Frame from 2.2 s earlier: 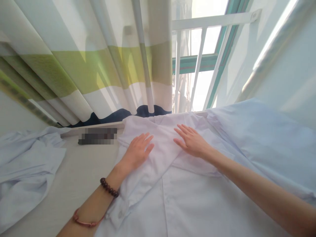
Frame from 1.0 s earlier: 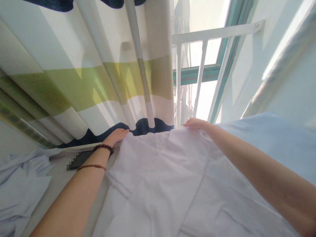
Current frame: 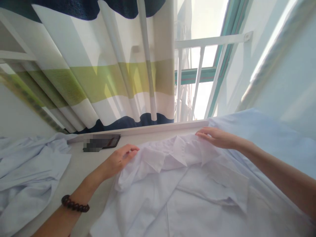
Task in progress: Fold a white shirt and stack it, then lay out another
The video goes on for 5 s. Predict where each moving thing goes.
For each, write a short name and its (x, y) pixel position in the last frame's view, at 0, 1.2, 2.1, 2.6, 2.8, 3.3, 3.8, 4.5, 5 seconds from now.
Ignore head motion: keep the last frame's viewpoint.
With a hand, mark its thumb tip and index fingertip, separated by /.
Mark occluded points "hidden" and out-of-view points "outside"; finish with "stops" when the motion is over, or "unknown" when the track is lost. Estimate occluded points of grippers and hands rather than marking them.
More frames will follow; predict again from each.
white button-up shirt: (175, 197) (168, 181) (168, 186) (168, 185) (167, 185) (167, 183) (170, 181) stops
left hand: (138, 153)/(140, 153) (149, 140)/(148, 134) (146, 140)/(143, 134) (140, 154)/(137, 153) (140, 161)/(138, 158) (138, 132)/(137, 132) (163, 174)/(168, 161) (153, 157)/(153, 146) (154, 152)/(153, 142)
right hand: (198, 137)/(195, 140) (181, 133)/(182, 135) (183, 130)/(184, 130) unknown

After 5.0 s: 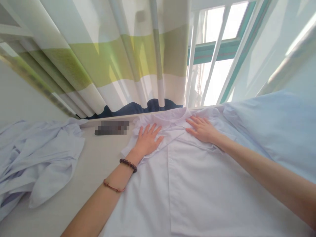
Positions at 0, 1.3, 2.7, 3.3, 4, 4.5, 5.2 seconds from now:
white button-up shirt: (179, 165) (183, 164) (191, 170) (190, 173) (183, 169) stops
left hand: (162, 138)/(160, 128) (172, 233)/(169, 225) (179, 226)/(184, 234) outside/(191, 222) (160, 158)/(163, 144) (118, 234)/(129, 195) (162, 166)/(162, 148)
right hand: (187, 130)/(187, 122) (202, 230)/(206, 231) outside outside (178, 181)/(172, 159) outside/(141, 216) (190, 186)/(186, 161)

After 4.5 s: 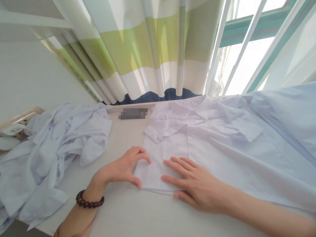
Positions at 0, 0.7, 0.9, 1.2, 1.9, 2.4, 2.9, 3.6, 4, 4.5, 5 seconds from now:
white button-up shirt: (197, 142) (197, 142) (197, 142) (197, 142) (201, 145) (215, 142) (219, 141) (217, 146) (243, 147) (232, 155) (234, 150)
left hand: (143, 189)/(150, 165) (179, 146)/(180, 131) (177, 150)/(179, 137) (172, 147)/(174, 136) (171, 113)/(167, 113) (170, 131)/(168, 119) (173, 131)/(177, 132) (178, 150)/(187, 149) (188, 132)/(186, 135) (183, 142)/(184, 140) (191, 141)/(190, 141)
right hand: (175, 198)/(161, 180) (205, 165)/(203, 145) (213, 170)/(203, 152) (231, 147)/(221, 136) (222, 109)/(226, 111) (245, 131)/(236, 123) (255, 133)/(252, 133) (244, 175)/(221, 152) (253, 150)/(235, 144) (244, 144)/(244, 151) (238, 147)/(231, 146)

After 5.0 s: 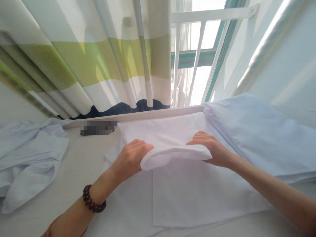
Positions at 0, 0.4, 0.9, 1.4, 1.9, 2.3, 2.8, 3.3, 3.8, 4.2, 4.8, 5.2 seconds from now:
white button-up shirt: (169, 161) (168, 164) (167, 163) (168, 163) (164, 155) (164, 152) (166, 156) (167, 156) (165, 155) stops
left hand: (153, 154)/(152, 154) (148, 200)/(155, 193) (117, 175)/(133, 173) (113, 171)/(126, 159) (130, 152)/(136, 141) (119, 142)/(130, 136) (126, 172)/(141, 168) (135, 176)/(150, 169) (141, 185)/(157, 184) (151, 130)/(153, 124) (140, 134)/(130, 126) (148, 123)/(143, 121)
right hand: (192, 153)/(187, 153) (210, 180)/(193, 180) (221, 172)/(203, 174) (222, 155)/(200, 148) (192, 138)/(184, 129) (208, 131)/(189, 129) (209, 153)/(193, 149) (210, 161)/(193, 159) (213, 171)/(195, 168) (176, 133)/(176, 124) (187, 122)/(189, 117) (161, 119)/(165, 115)

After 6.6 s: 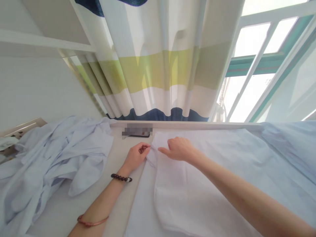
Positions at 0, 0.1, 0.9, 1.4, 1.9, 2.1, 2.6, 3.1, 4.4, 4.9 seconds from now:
white button-up shirt: (205, 178) (204, 179) (205, 180) (206, 177) (205, 175) (204, 176) (201, 175) (201, 175) (201, 178) (198, 178)
left hand: (150, 148)/(150, 148) (150, 150)/(149, 148) (156, 139)/(158, 135) (159, 135)/(162, 132) (153, 133)/(156, 132) (153, 134)/(155, 134) (154, 133)/(155, 130) (153, 135)/(154, 136) (156, 131)/(155, 131) (157, 135)/(160, 128)
right hand: (159, 149)/(170, 153) (151, 161)/(164, 162) (175, 169)/(170, 162) (172, 170)/(166, 160) (163, 145)/(169, 152) (155, 135)/(163, 142) (160, 135)/(165, 140) (162, 131)/(167, 138) (147, 202)/(150, 200) (148, 211)/(152, 208)

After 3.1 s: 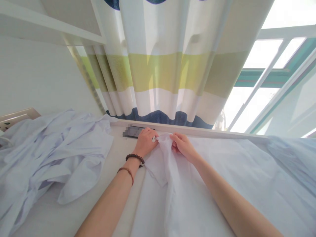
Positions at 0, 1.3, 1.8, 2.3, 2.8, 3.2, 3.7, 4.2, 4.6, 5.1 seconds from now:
white button-up shirt: (208, 186) (206, 189) (203, 188) (202, 185) (202, 185) (202, 185) (200, 181) (197, 177) (192, 187) (202, 188)
left hand: (158, 138)/(158, 139) (160, 134)/(159, 133) (162, 138)/(165, 131) (174, 145)/(170, 137) (176, 140)/(167, 132) (176, 138)/(169, 133) (284, 210)/(270, 203) outside/(307, 231) outside outside
right hand: (169, 136)/(175, 143) (152, 216)/(154, 213) (153, 228)/(157, 223) (190, 159)/(188, 147) (201, 148)/(202, 139) (220, 163)/(216, 149) (268, 152)/(269, 159) (256, 149)/(265, 161) (244, 147)/(246, 151) (261, 151)/(251, 149)

